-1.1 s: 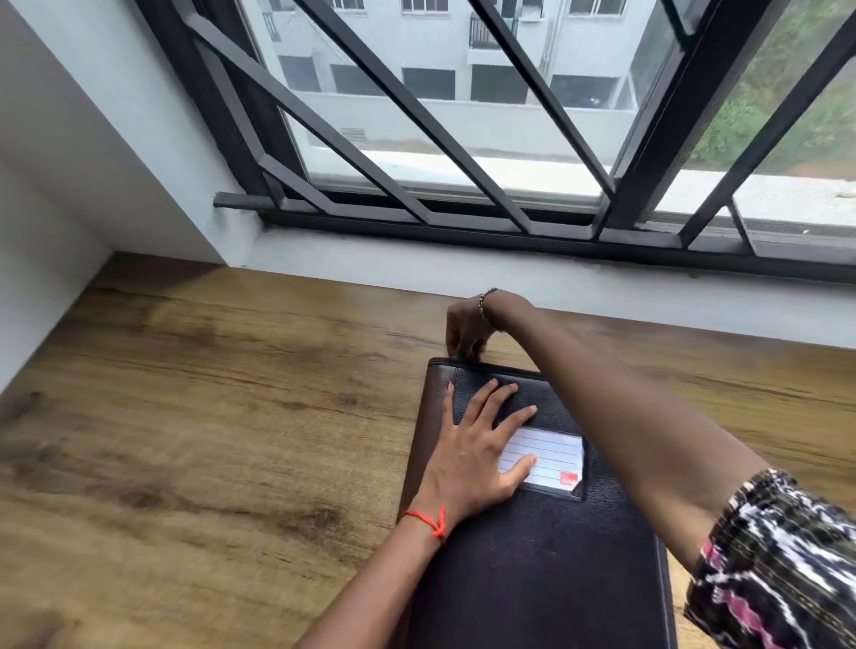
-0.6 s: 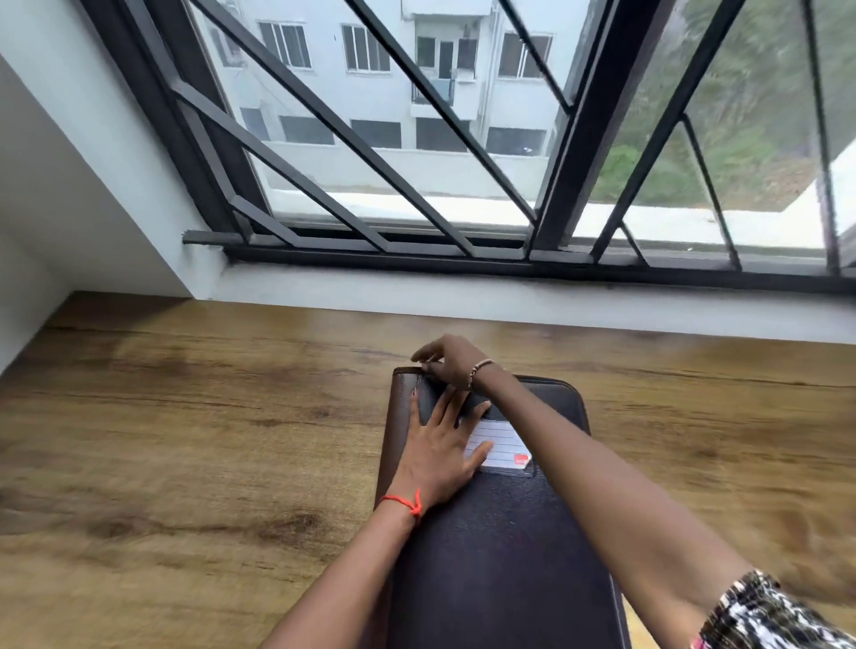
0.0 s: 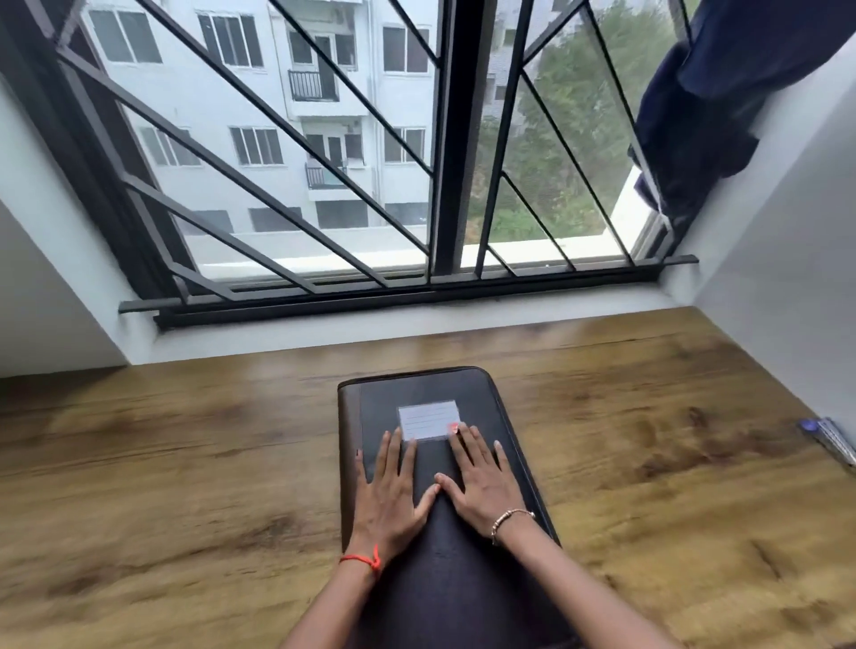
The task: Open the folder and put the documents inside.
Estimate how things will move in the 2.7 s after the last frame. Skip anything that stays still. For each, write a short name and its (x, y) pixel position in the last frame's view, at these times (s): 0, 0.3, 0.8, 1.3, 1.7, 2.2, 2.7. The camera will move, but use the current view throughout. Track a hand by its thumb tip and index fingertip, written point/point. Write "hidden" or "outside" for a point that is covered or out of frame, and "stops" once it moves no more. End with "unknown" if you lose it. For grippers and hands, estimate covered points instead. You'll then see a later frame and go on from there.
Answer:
bunch of blue-capped pens: (832, 440) (832, 440) (832, 440) (832, 440) (829, 441) (681, 419) (556, 455)
left hand: (436, 487)/(411, 457) (460, 479)/(430, 426) (666, 454)/(622, 403) (828, 445)/(767, 400) outside/(778, 399) (699, 422)/(653, 390) (560, 441)/(505, 412)
right hand: (443, 474)/(453, 422) (479, 486)/(483, 429) (662, 453)/(669, 416) (824, 457)/(838, 422) (833, 457)/(829, 428) (693, 435)/(690, 416) (576, 468)/(564, 447)

